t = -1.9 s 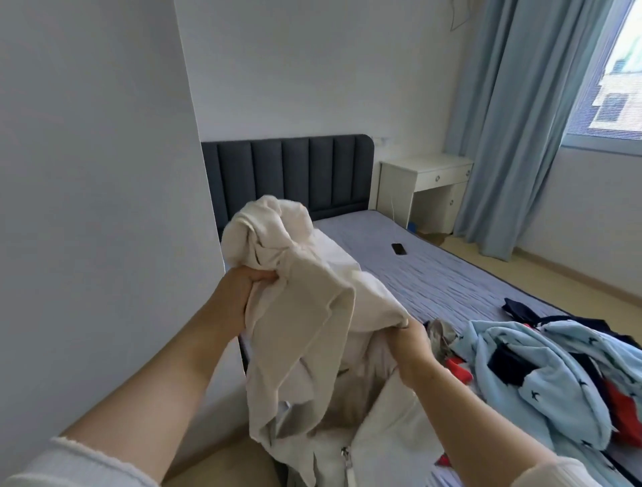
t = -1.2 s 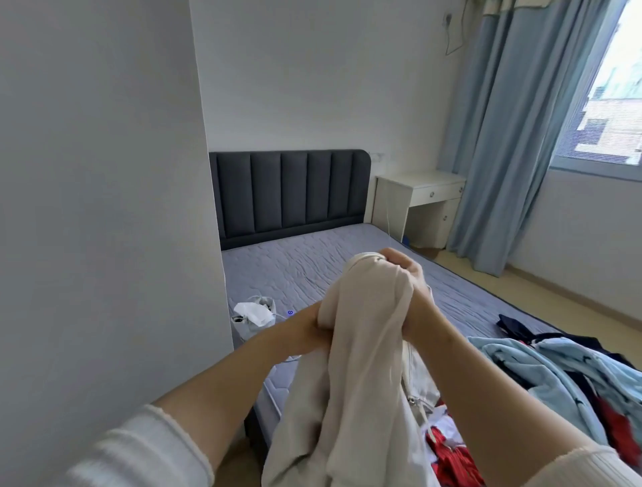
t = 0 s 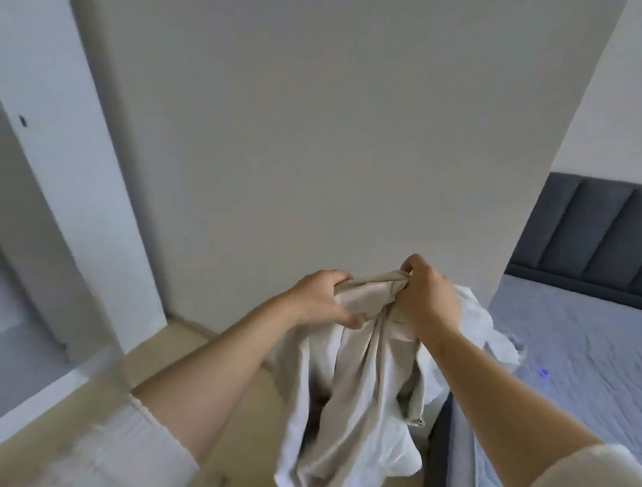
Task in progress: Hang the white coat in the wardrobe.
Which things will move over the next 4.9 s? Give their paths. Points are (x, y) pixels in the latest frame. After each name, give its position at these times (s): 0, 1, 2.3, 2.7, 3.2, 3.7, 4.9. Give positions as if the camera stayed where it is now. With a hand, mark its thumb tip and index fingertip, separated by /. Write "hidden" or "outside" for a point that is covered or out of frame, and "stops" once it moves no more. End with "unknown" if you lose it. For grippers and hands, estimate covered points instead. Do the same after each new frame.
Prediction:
white coat with RUN lettering: (356, 377) outside outside outside outside outside outside
left hand: (361, 322)/(356, 297) outside outside outside outside outside outside
right hand: (412, 284)/(403, 272) outside outside outside outside outside outside

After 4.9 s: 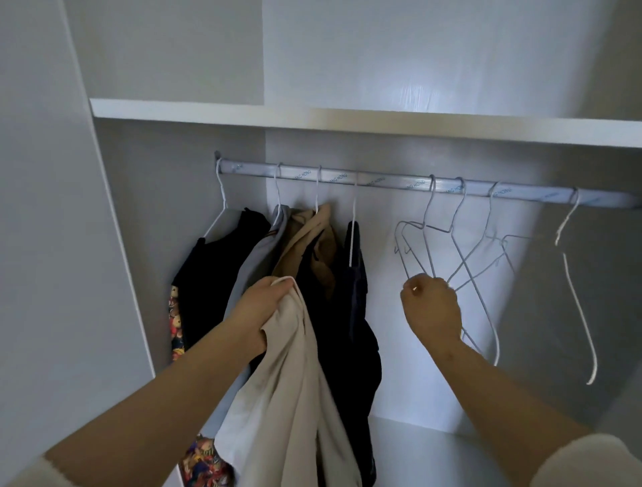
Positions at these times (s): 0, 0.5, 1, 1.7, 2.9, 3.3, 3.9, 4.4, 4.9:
white coat with RUN lettering: (286, 402) (285, 391) (300, 401) outside outside outside outside outside outside
white wire hanger: (421, 261) (419, 271) (390, 249) (397, 358) outside outside outside outside outside
left hand: (292, 277)/(295, 287) (302, 264)/(302, 275) (308, 285)/(307, 297) (373, 332)/(371, 364) outside outside (288, 477)/outside outside outside
right hand: (410, 288)/(407, 285) (432, 286)/(428, 286) (406, 265)/(397, 274) (425, 452)/(464, 484) outside outside outside outside outside

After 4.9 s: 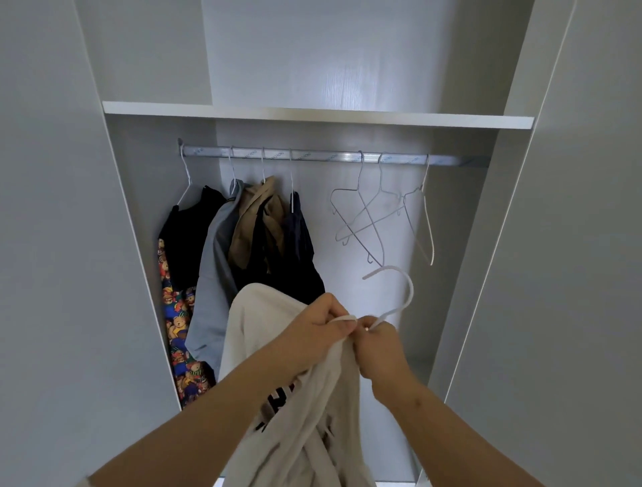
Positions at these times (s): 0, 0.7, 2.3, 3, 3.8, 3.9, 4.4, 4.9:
white coat with RUN lettering: (301, 402) (307, 385) (271, 356) (294, 386) (292, 379) (294, 380) (299, 374) (304, 375)
white wire hanger: (356, 346) (377, 316) (339, 245) (302, 312) (310, 290) (307, 291) (290, 272) (315, 289)
left hand: (352, 318)/(347, 324) (351, 294)/(342, 288) (263, 238)/(258, 224) (251, 286)/(251, 290) (260, 280)/(265, 271) (257, 285)/(261, 281) (239, 283)/(252, 259) (247, 286)/(247, 280)
right hand: (348, 323)/(350, 332) (366, 272)/(367, 279) (342, 358)/(333, 367) (385, 294)/(397, 310) (348, 301)/(334, 293) (347, 297)/(338, 303) (356, 248)/(345, 270) (345, 287)/(370, 310)

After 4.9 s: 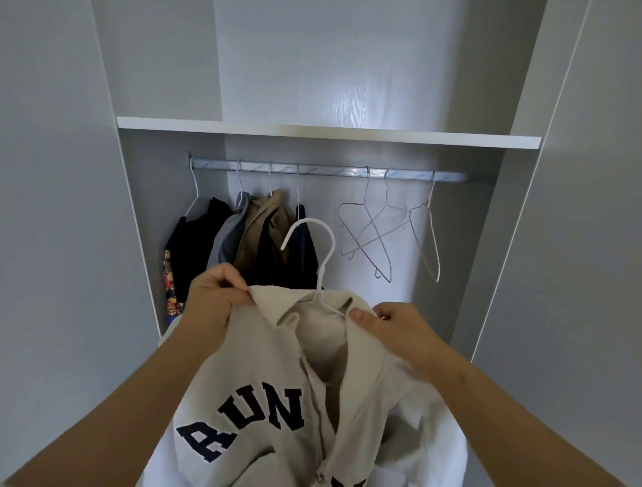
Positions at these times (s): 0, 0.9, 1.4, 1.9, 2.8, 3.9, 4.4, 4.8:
white coat with RUN lettering: (306, 397) (333, 413) (329, 421) (327, 415) (408, 423) (394, 375) (344, 346) (320, 309)
white wire hanger: (319, 306) (328, 326) (327, 322) (325, 296) (436, 326) (417, 298) (346, 281) (323, 233)
left hand: (251, 302)/(251, 297) (300, 290)/(306, 294) (320, 336)/(307, 339) (320, 314)/(298, 325) (335, 304)/(327, 291) (330, 287)/(338, 272) (301, 268)/(298, 272) (292, 235)/(294, 225)
right hand: (350, 305)/(375, 330) (363, 327)/(367, 353) (373, 321)/(390, 353) (367, 305)/(394, 340) (467, 329)/(469, 355) (445, 325)/(448, 344) (368, 312)/(368, 330) (336, 273)/(330, 274)

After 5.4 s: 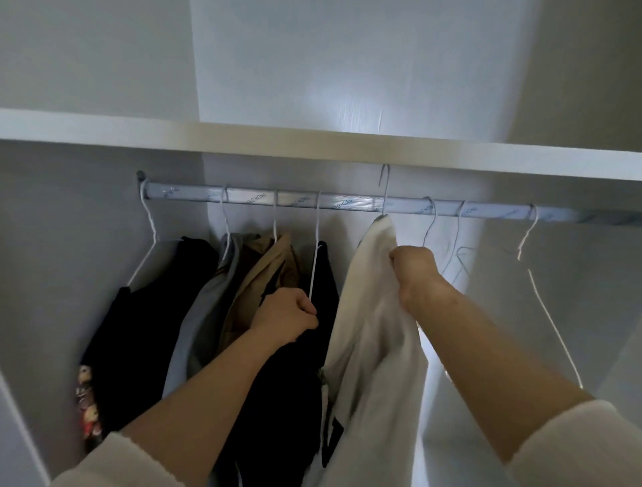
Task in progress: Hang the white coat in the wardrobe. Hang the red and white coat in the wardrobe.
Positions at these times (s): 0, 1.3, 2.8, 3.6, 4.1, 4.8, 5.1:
white coat with RUN lettering: (373, 362) (360, 466) hidden hidden hidden hidden hidden
white wire hanger: (384, 211) (360, 249) hidden hidden hidden hidden hidden
left hand: (317, 320)/(316, 314) (345, 394)/(351, 390) unknown
right hand: (391, 256)/(390, 255) (380, 396)/(385, 399) unknown

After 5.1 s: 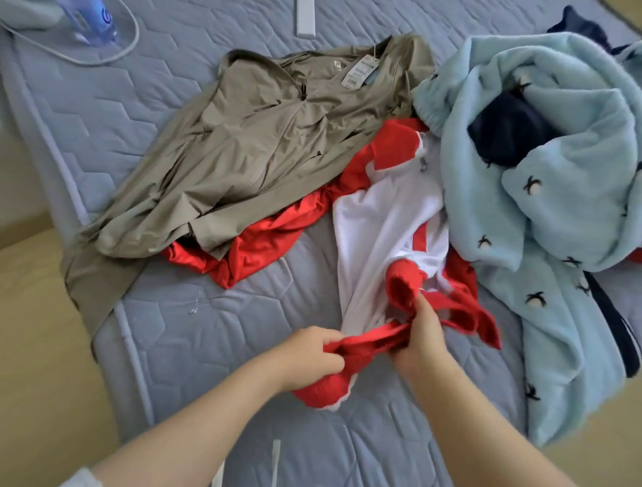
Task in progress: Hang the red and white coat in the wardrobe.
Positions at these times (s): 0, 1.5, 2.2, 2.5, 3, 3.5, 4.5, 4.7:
red and white coat: (376, 256) (278, 395) (284, 388) (263, 418) hidden hidden hidden hidden
left hand: (339, 365)/(356, 365) (219, 372)/(229, 370) (285, 330)/(291, 312) (269, 343)/(270, 312) unknown
right hand: (403, 289)/(401, 291) (301, 431)/(294, 430) (303, 291)/(317, 294) (275, 351)/(281, 286) unknown

